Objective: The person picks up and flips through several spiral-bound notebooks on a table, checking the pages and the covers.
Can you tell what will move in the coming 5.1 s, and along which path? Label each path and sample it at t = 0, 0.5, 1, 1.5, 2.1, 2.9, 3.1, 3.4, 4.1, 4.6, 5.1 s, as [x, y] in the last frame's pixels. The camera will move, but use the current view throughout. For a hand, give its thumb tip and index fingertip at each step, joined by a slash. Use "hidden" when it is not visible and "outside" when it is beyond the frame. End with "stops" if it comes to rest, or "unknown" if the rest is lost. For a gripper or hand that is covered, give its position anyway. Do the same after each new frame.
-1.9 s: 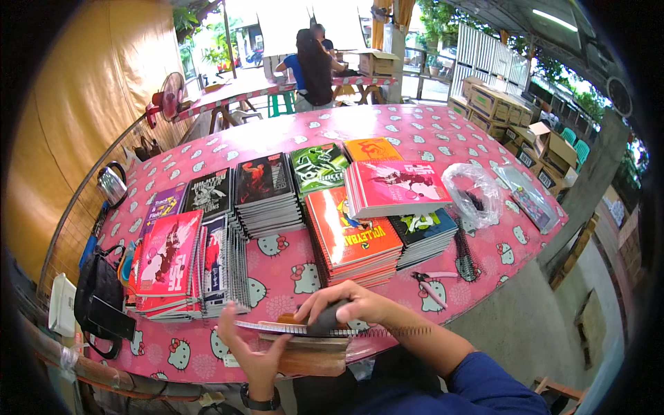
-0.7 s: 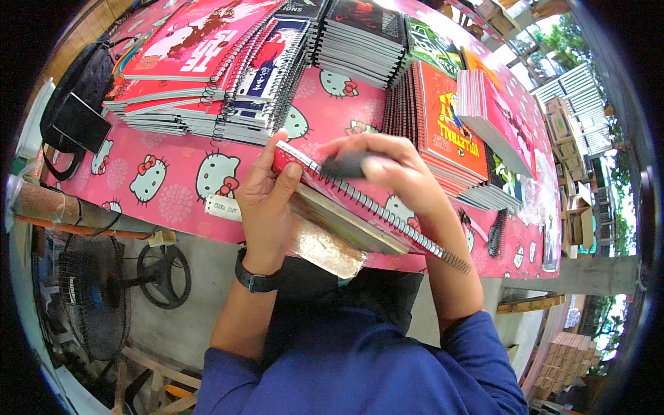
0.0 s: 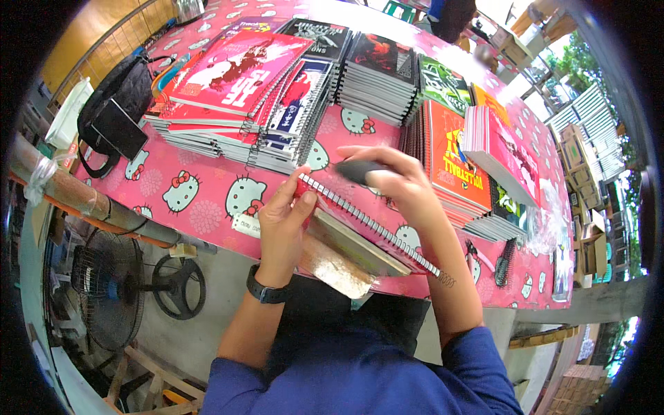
pink tennis spiral notebook: [363, 228] [423, 252] [442, 261] [438, 265] [272, 28] [239, 72] stops
pink tennis spiral notebook: [513, 154] [513, 154] [513, 154] [513, 154] [513, 154] [513, 154] [513, 154] [513, 154] [532, 177] [365, 215] [378, 213]
black rubber pad: [361, 171] [435, 260] stops
left hand: [310, 190]/[305, 164] [407, 199]/[409, 180] [446, 254]/[456, 245] [440, 258]/[447, 247] [162, 51]/[151, 34] [254, 121]/[238, 93] [242, 170]/[228, 127] [343, 251]/[303, 173] [380, 227]/[325, 156] [310, 194]/[311, 179] [326, 187]/[316, 149]
right hand: [374, 170]/[349, 162] [429, 270]/[436, 256] [466, 258]/[473, 243] [453, 266]/[464, 252] [400, 272]/[430, 233] [398, 253]/[415, 221] [485, 237]/[485, 231] [545, 208]/[545, 205] [549, 234]/[551, 230] [395, 259]/[398, 244] [418, 249]/[426, 238]

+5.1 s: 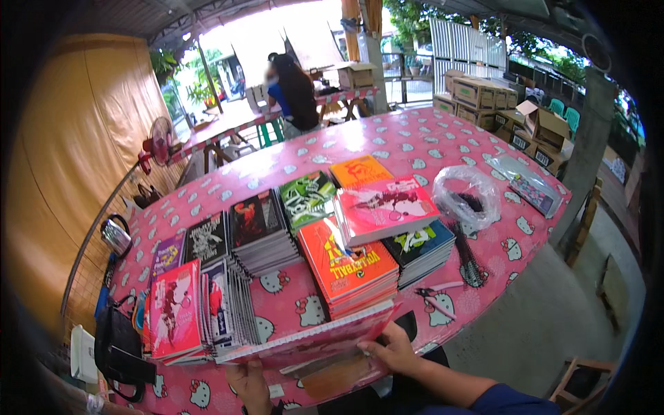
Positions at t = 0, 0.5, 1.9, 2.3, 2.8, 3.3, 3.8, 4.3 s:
black spiral coil: hidden hidden hidden hidden [458, 248] [505, 232] [399, 324] [401, 324]
left hand: [254, 361]/[240, 339] [248, 352]/[234, 335] [266, 370]/[256, 354] [232, 348]/[239, 337] [247, 346]/[248, 331] [350, 352]/[292, 330] [372, 334]/[360, 320] [369, 332]/[356, 310]
right hand: [360, 344]/[361, 332] [361, 339]/[358, 332] [342, 362]/[349, 323] [347, 347]/[340, 335] [454, 247]/[458, 239] [493, 240]/[492, 218] [390, 330]/[381, 318] [386, 333]/[380, 321]

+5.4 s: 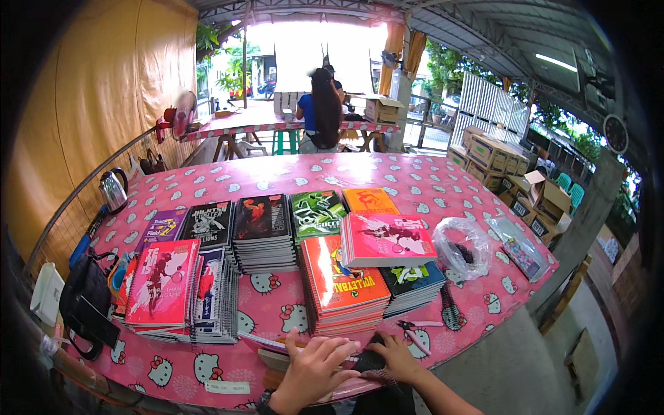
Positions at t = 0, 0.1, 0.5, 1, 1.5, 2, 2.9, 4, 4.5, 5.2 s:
pink tennis spiral notebook: [290, 351] [292, 349] [301, 353] [300, 355] [294, 356] [293, 355] [298, 369] [299, 365] [308, 364] [316, 368]
black rubber pad: [370, 358] [372, 354] [376, 349] [342, 357] [327, 347] [319, 346] [302, 357] [271, 345] [380, 347] [383, 343]
black spiral coil: [382, 375] [383, 371] [385, 367] [380, 369] [361, 369] [367, 365] [354, 369] [315, 366] [313, 362] [321, 367]
left hand: [354, 367]/[349, 358] [353, 367]/[347, 360] [337, 368]/[326, 344] [319, 366]/[310, 337] [302, 364]/[289, 336] [292, 363]/[275, 331] [256, 363]/[249, 353] [244, 358]/[240, 345] [248, 354]/[252, 343] [267, 363]/[261, 356]
right hand: [366, 373]/[369, 346] [369, 370]/[370, 343] [396, 346]/[364, 342] [355, 363]/[341, 352] [338, 347]/[328, 343] [320, 350]/[311, 342] [319, 360]/[298, 357] [276, 344]/[274, 339] [381, 362]/[386, 340] [285, 373]/[282, 356]

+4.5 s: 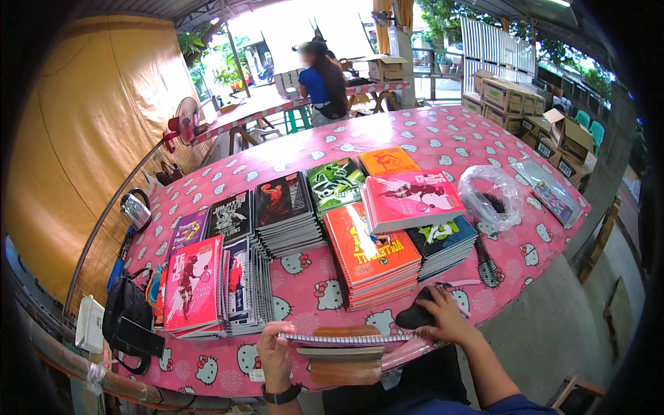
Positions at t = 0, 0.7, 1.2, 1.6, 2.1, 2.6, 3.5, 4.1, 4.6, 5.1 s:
pink tennis spiral notebook: [342, 341] [349, 343] [351, 351] [339, 334] [163, 281] [199, 282] [193, 278] stops
pink tennis spiral notebook: [415, 196] [415, 196] [415, 196] [415, 196] [415, 196] [415, 196] [373, 265] [344, 339] [319, 339] [318, 343]
black spiral coil: [348, 338] [353, 343] [365, 350] hidden hidden hidden hidden hidden hidden hidden
left hand: [282, 339]/[286, 327] [300, 345]/[294, 340] [317, 345]/[309, 344] [307, 332]/[302, 331] [99, 227]/[105, 226] [221, 235]/[226, 235] [309, 323]/[279, 291] [290, 351]/[286, 341] [288, 343]/[269, 319] [260, 337]/[251, 323]
right hand: [419, 329]/[422, 305] [318, 354]/[312, 338] [319, 353]/[319, 338] [337, 355]/[335, 316] [480, 246]/[478, 236] [494, 218]/[492, 213] [443, 279]/[456, 265] [396, 340]/[393, 330] [366, 358]/[366, 326] [476, 248]/[483, 239]

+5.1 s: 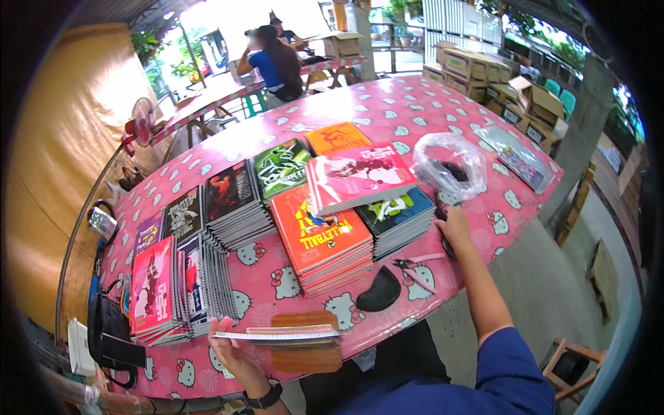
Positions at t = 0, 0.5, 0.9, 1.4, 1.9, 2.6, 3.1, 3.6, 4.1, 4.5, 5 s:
black rubber pad: [380, 292] [380, 292] [380, 292] [380, 292] [380, 292] [380, 292] [377, 292] [386, 315] [348, 315] [351, 312] [337, 332]
black spiral coil: [444, 216] [482, 191] [396, 295] [366, 317] [361, 323] [370, 326] [358, 334] [364, 333] [372, 326] [372, 327] [386, 346]
left hand: [221, 335]/[213, 321] [237, 322]/[226, 310] [344, 330]/[321, 315] [339, 323]/[325, 302] [342, 327]/[324, 308] [334, 332]/[331, 324] [336, 341]/[330, 328] [330, 336]/[324, 330] [339, 338]/[326, 326] [331, 338]/[324, 330] [309, 344]/[291, 319]
right hand: [440, 218]/[447, 208] [479, 193]/[480, 181] [390, 302]/[375, 286] [360, 323]/[345, 317] [361, 332]/[334, 319] [353, 333]/[337, 310] [373, 313]/[376, 277] [420, 303]/[375, 306] [350, 320]/[336, 307] [354, 319]/[338, 309] [356, 331]/[327, 321]

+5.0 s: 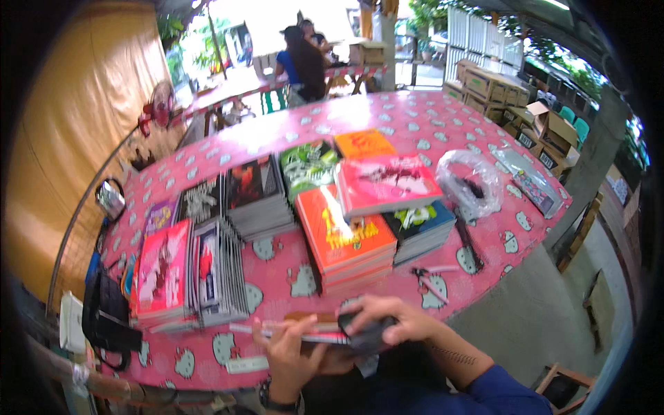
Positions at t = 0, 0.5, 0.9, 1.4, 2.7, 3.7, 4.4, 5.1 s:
pink tennis spiral notebook: [296, 334] [297, 327] [300, 327] [299, 329] [307, 323] [307, 323] [348, 325] [357, 326]
black rubber pad: [365, 330] [347, 313] [332, 324] [319, 313] [286, 303] [274, 297] [392, 303] hidden
black spiral coil: [410, 348] [382, 335] [365, 332] [369, 328] [335, 321] [316, 320] [355, 326] [360, 312]
left hand: [330, 341]/[317, 315] [330, 331]/[309, 300] [319, 332]/[297, 306] [306, 336]/[276, 304] [258, 320]/[245, 303] [262, 321]/[250, 305] [323, 319]/[321, 303] [364, 314]/[357, 301]
right hand: [386, 330]/[353, 319] [349, 322]/[343, 310] [341, 330]/[326, 319] [320, 320]/[314, 310] [288, 306]/[288, 300] [277, 295]/[270, 299] [409, 296]/[409, 268] [371, 313]/[375, 303]

